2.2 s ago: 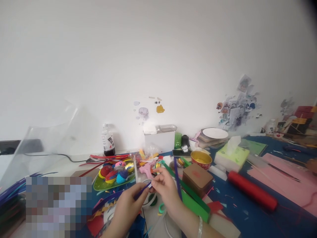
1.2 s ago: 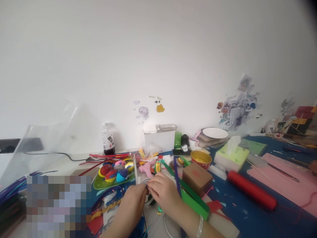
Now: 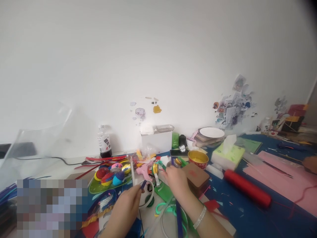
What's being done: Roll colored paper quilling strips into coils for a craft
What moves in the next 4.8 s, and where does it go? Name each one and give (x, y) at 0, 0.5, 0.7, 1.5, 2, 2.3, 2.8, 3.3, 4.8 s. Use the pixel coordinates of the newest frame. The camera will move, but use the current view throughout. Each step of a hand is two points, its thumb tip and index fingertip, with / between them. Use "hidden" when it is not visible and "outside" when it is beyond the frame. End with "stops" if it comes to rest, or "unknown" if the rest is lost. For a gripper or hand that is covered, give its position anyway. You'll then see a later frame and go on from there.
purple paper quilling strip: (143, 185) (142, 184) (139, 181) (134, 178) (134, 179) (132, 178) (141, 183) (140, 182) (145, 188)
purple paper quilling strip: (178, 208) (175, 197) (165, 175) (146, 201) (149, 197) (169, 190) (160, 170) (163, 182) (167, 194)
left hand: (142, 189)/(143, 199) (142, 188)/(142, 197) (140, 185)/(142, 198) (136, 184)/(140, 189) (133, 187)/(137, 186) (135, 184)/(135, 185) (142, 189)/(142, 183) (141, 186)/(142, 184) (146, 189)/(147, 196)
right hand: (165, 173)/(166, 176) (171, 172)/(166, 169) (166, 167)/(164, 158) (159, 183)/(155, 185) (157, 180)/(151, 171) (139, 206)/(138, 208) (147, 190)/(142, 175) (149, 187)/(142, 174) (153, 176)/(152, 183)

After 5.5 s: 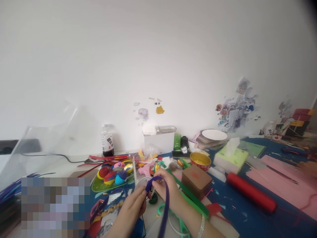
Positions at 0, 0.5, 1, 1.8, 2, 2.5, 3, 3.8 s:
purple paper quilling strip: (167, 198) (162, 198) (169, 200) (165, 202) (166, 203) (164, 204) (167, 205) (163, 206)
left hand: (149, 188)/(148, 201) (148, 189)/(145, 206) (148, 191)/(147, 203) (146, 191)/(147, 192) (145, 192)/(145, 197) (144, 192)/(145, 198) (145, 192)/(147, 190) (144, 192)/(146, 192)
right hand: (154, 183)/(155, 183) (152, 183)/(152, 182) (151, 180)/(152, 181) (146, 186)/(146, 186) (147, 186)/(146, 187) (146, 187)/(145, 188) (150, 183)/(149, 187) (150, 186)/(147, 190)

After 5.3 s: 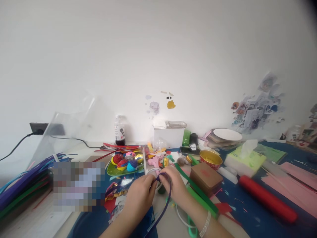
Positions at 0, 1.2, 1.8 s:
purple paper quilling strip: (157, 178) (149, 192) (152, 181)
left hand: (155, 181)/(155, 187) (140, 167)/(137, 167) (154, 181)/(152, 188)

